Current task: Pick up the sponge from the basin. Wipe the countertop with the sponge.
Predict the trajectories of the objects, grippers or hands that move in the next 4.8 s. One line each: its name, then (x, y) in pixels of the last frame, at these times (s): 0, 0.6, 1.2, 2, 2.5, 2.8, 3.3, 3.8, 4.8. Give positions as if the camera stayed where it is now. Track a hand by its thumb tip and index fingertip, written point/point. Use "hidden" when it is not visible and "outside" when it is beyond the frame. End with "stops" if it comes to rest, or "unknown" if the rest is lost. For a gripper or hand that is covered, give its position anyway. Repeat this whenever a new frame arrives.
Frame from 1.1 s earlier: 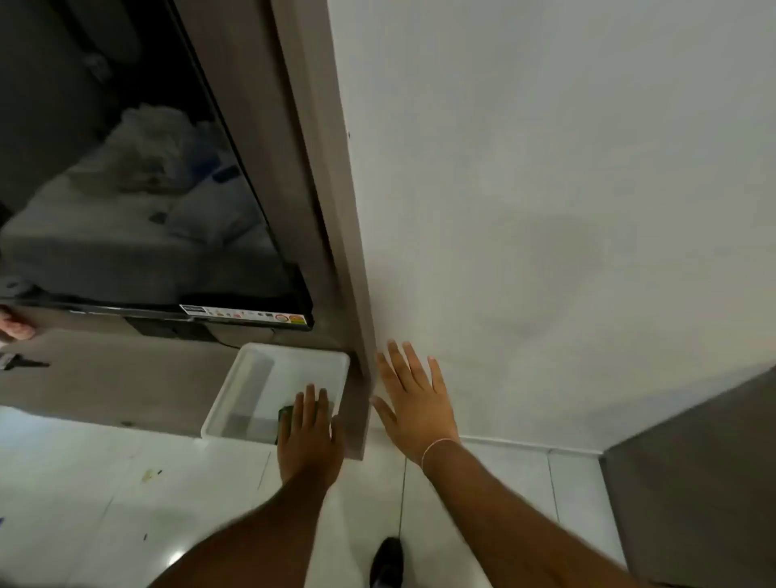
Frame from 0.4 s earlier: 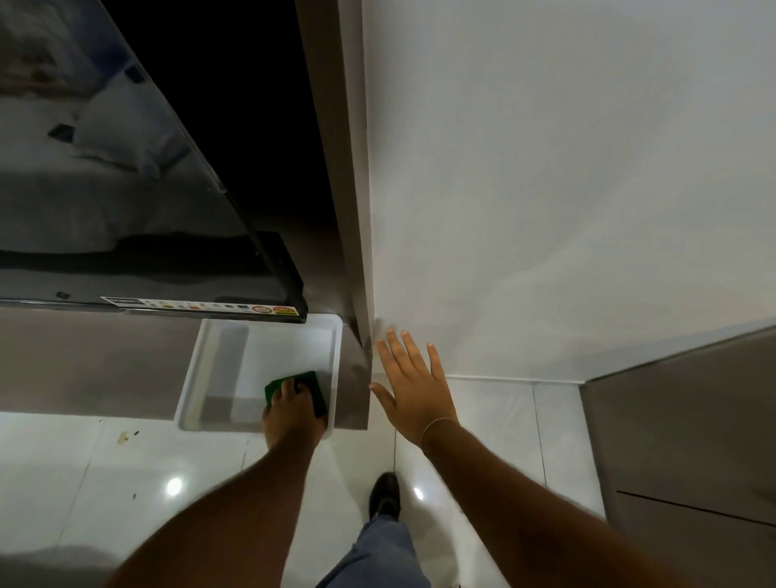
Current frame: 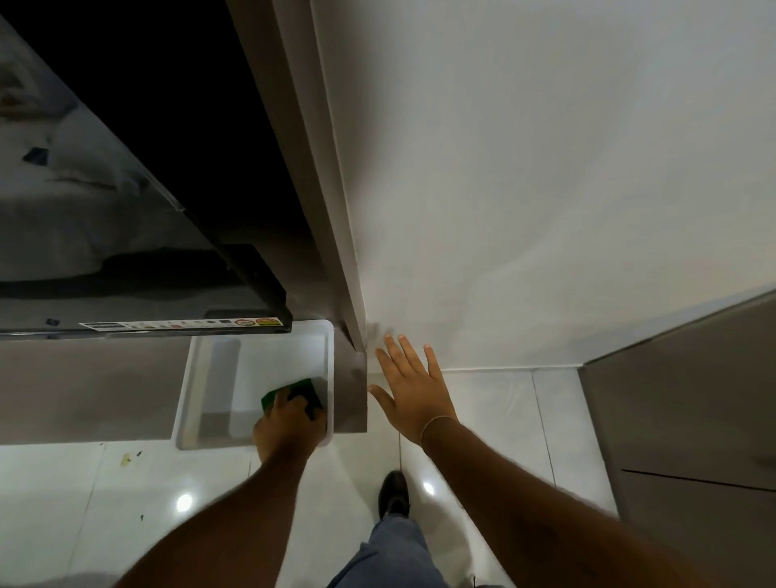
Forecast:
green sponge: (292, 398) (304, 414) (436, 361) outside outside outside outside outside outside
left hand: (318, 408)/(307, 413) (305, 404)/(295, 387) (433, 373)/(439, 349) outside outside outside outside outside outside
right hand: (370, 383)/(380, 347) (354, 380)/(360, 343) (429, 377)/(421, 362) outside outside outside outside outside outside

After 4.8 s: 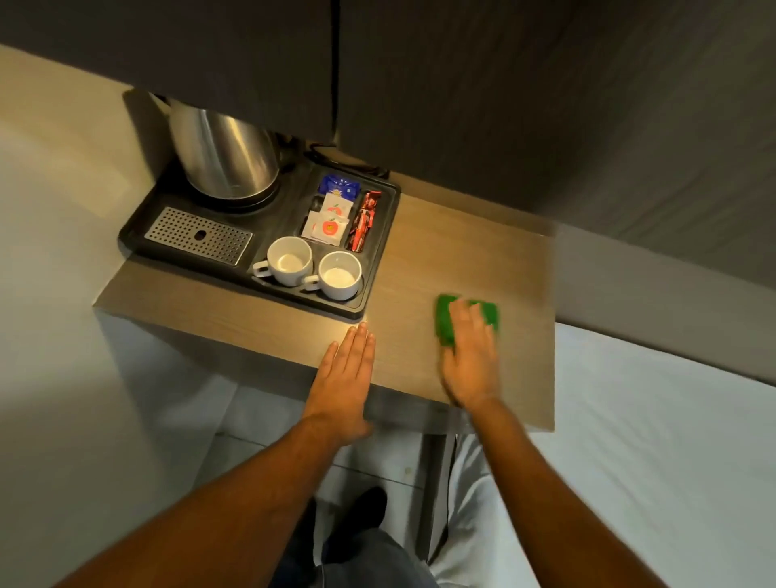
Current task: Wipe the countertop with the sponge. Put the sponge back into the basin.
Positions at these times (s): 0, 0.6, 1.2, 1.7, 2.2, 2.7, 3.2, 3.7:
green sponge: (467, 319) (473, 251) (529, 328) (486, 356) (490, 234) (440, 261) (65, 462) outside
left hand: (374, 421)/(366, 331) (367, 425)/(366, 333) (364, 422)/(366, 332) (362, 419)/(366, 332) (355, 415)/(368, 333) (354, 360)/(359, 306) (72, 543)/outside outside
right hand: (453, 342)/(462, 300) (454, 270)/(466, 236) (505, 336)/(525, 309) (472, 384)/(476, 338) (473, 250)/(483, 224) (438, 275)/(439, 262) (74, 485)/(64, 451) outside

